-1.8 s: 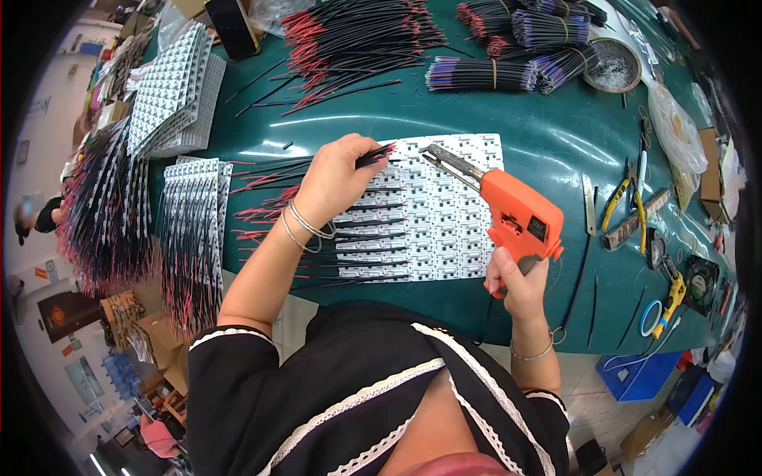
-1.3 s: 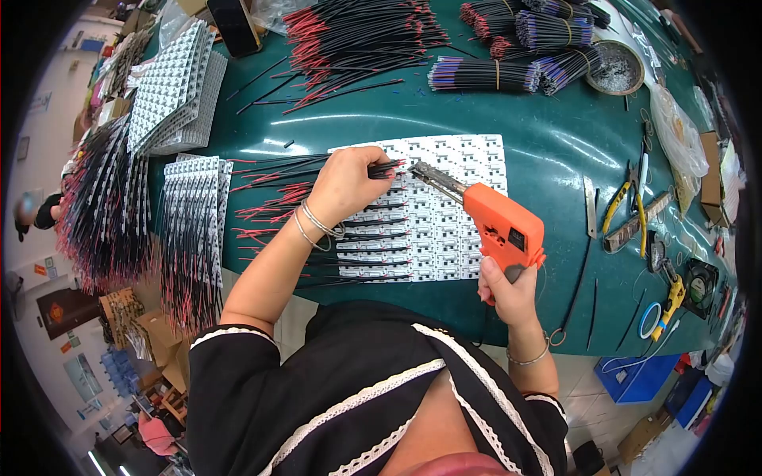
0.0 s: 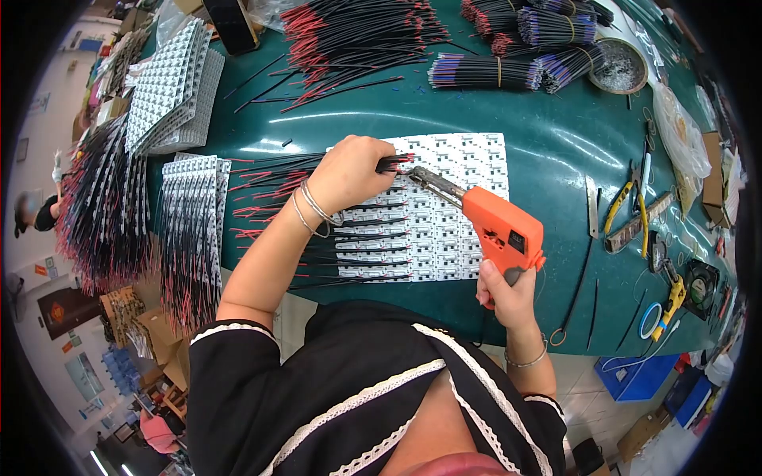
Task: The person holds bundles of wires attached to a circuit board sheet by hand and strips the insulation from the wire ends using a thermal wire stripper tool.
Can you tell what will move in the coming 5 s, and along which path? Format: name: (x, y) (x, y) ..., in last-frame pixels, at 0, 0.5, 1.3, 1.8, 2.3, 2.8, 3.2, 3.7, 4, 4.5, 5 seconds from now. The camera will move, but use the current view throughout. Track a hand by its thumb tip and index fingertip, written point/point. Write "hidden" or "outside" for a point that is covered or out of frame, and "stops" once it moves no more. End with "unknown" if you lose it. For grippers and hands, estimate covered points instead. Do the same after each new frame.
orange soldering gun: (500, 227) (523, 207) (508, 204) (497, 203) (507, 203) (501, 205) (535, 190) (513, 216) (500, 215) (534, 210) (598, 169)
handful of black and red wires: (343, 173) (341, 170) (337, 165) (338, 164) (340, 164) (343, 160) (343, 160) (342, 162) (342, 162) (343, 161) (335, 157)
left hand: (390, 173)/(389, 161) (390, 166)/(386, 157) (389, 159)/(378, 151) (389, 158)/(379, 150) (390, 157)/(379, 149) (388, 158)/(382, 151) (388, 158)/(384, 152) (389, 156)/(381, 153) (390, 158)/(382, 151) (391, 158)/(381, 151) (380, 150)/(376, 141)
right hand: (485, 259)/(485, 259) (510, 239)/(503, 225) (492, 238)/(489, 231) (482, 238)/(483, 235) (494, 237)/(490, 233) (486, 239)/(488, 240) (517, 226)/(509, 208) (491, 250)/(490, 237) (478, 245)/(481, 245) (512, 250)/(505, 220) (569, 191)/(564, 159)

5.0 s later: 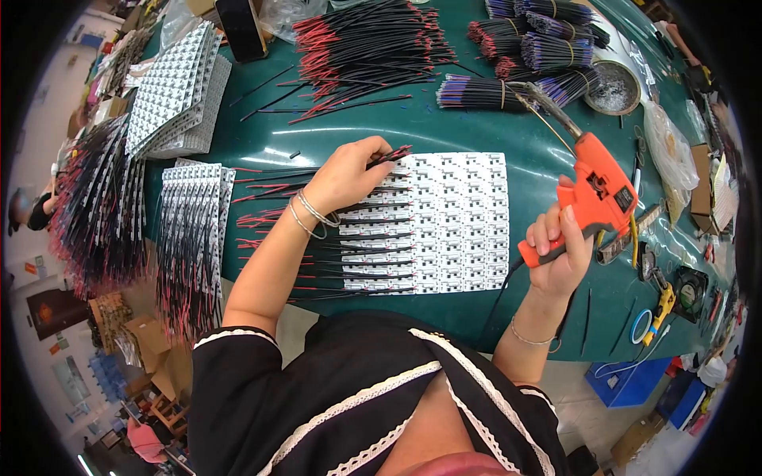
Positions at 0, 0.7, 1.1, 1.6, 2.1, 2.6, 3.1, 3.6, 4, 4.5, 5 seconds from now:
orange soldering gun: (594, 188) (513, 202) (504, 207) (507, 206) (505, 207) (533, 202) (567, 235) (561, 250) (559, 259) (560, 302) (512, 354)
handful of black and red wires: (345, 171) (344, 168) (348, 168) (350, 168) (353, 158) (351, 159) (325, 95) (319, 75) (329, 74) (346, 222) (371, 295)
left hand: (390, 166)/(385, 157) (394, 155)/(387, 149) (397, 159)/(391, 152) (396, 157)/(391, 152) (399, 156)/(393, 149) (397, 157)/(392, 149) (355, 78)/(357, 87) (334, 60)/(339, 57) (362, 47)/(372, 41) (388, 236)/(388, 219) (406, 296)/(403, 286)
right hand: (569, 209)/(563, 179) (495, 231)/(489, 217) (488, 235)/(486, 230) (490, 234)/(487, 229) (489, 234)/(487, 235) (516, 229)/(505, 221) (542, 260)/(542, 236) (533, 273)/(536, 248) (528, 283)/(532, 256) (522, 323)/(533, 292) (489, 381)/(490, 351)

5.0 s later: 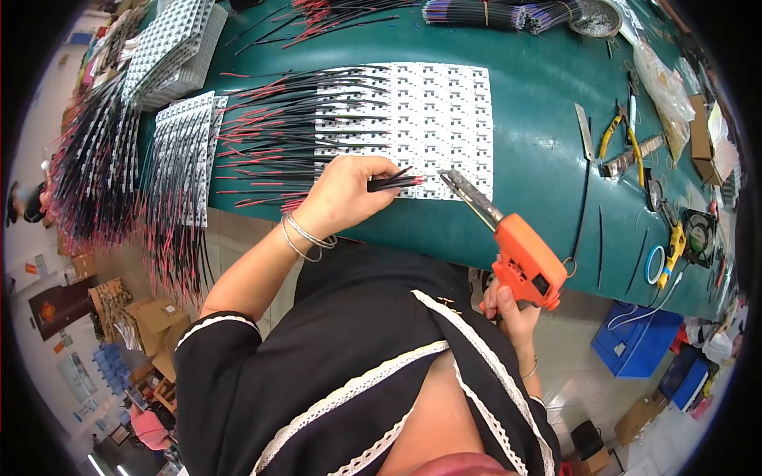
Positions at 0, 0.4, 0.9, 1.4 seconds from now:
orange soldering gun: (524, 257) (507, 261) stops
right hand: (501, 289)/(498, 258) (487, 292)/(485, 290) (482, 289)/(483, 276) (488, 289)/(485, 277)

